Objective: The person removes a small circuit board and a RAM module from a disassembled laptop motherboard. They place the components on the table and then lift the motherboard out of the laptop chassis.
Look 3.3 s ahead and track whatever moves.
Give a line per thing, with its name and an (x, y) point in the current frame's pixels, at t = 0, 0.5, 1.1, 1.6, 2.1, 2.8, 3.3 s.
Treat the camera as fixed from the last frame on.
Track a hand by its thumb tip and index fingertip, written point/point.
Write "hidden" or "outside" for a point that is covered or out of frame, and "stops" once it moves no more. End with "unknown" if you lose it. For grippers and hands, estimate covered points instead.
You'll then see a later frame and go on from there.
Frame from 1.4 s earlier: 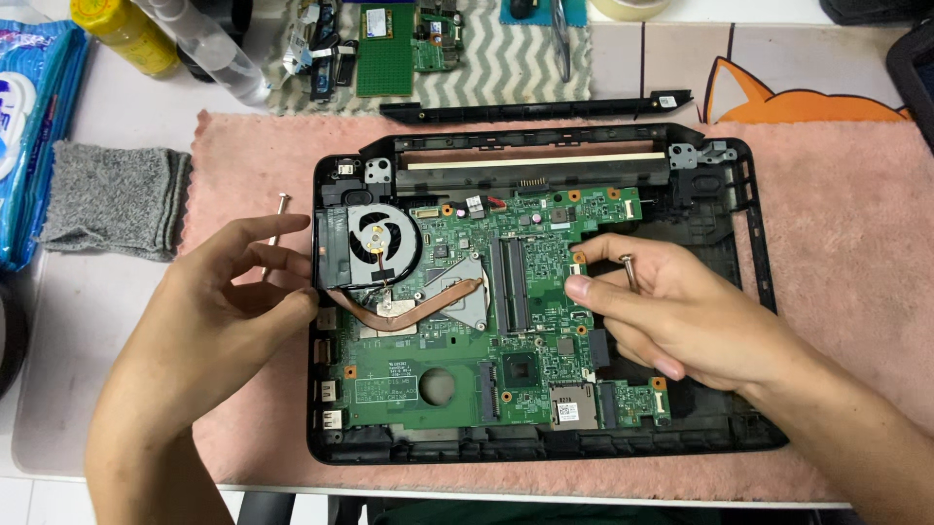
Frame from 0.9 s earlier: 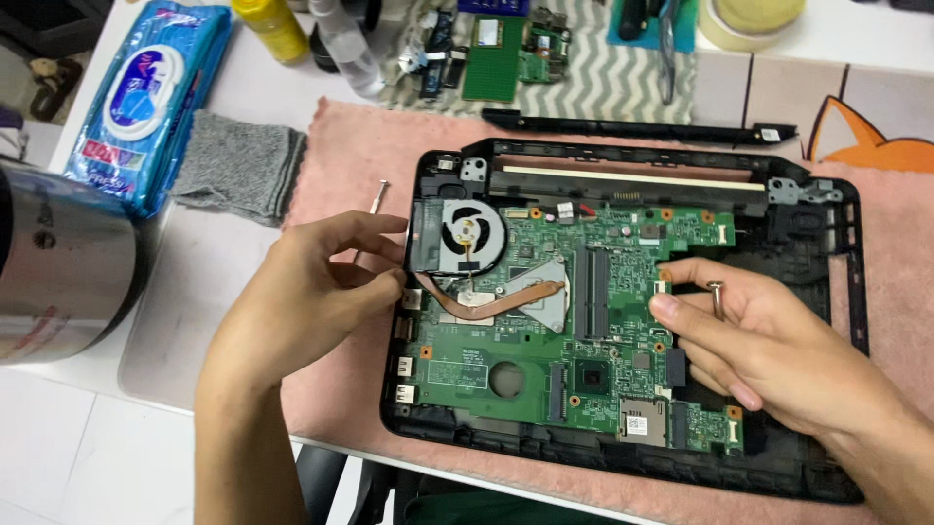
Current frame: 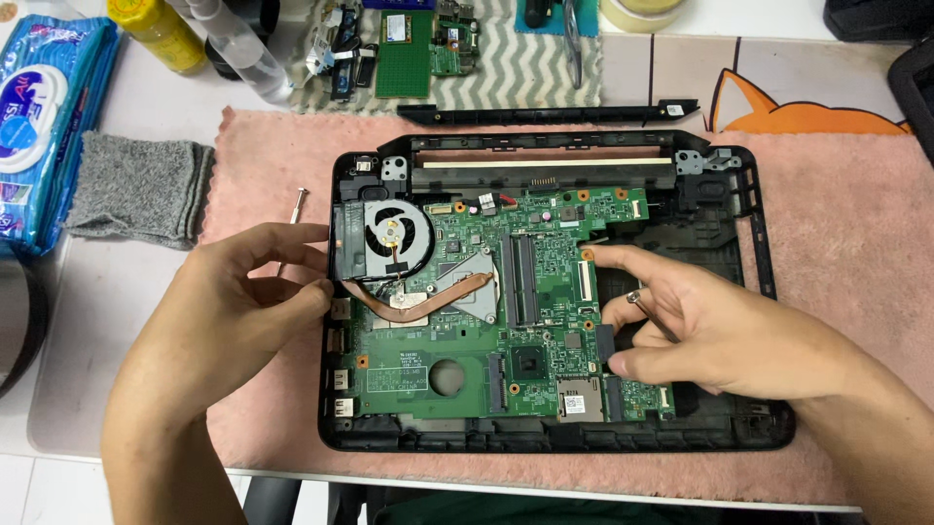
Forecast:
small silver precision screwdriver: (641, 305) (644, 299) (660, 276) (656, 284) (641, 293) (630, 295) (638, 291)
left hand: (315, 303)/(349, 248) (313, 303)/(347, 245) (311, 305)/(335, 254) (333, 302)/(336, 257) (496, 226)/(503, 194) (485, 212)/(495, 225) (396, 180)/(396, 182)
right hand: (616, 372)/(579, 259) (622, 357)/(575, 275) (597, 317)/(583, 294) (603, 331)/(595, 299) (588, 338)/(582, 306) (579, 340)/(573, 303) (577, 330)/(559, 266)

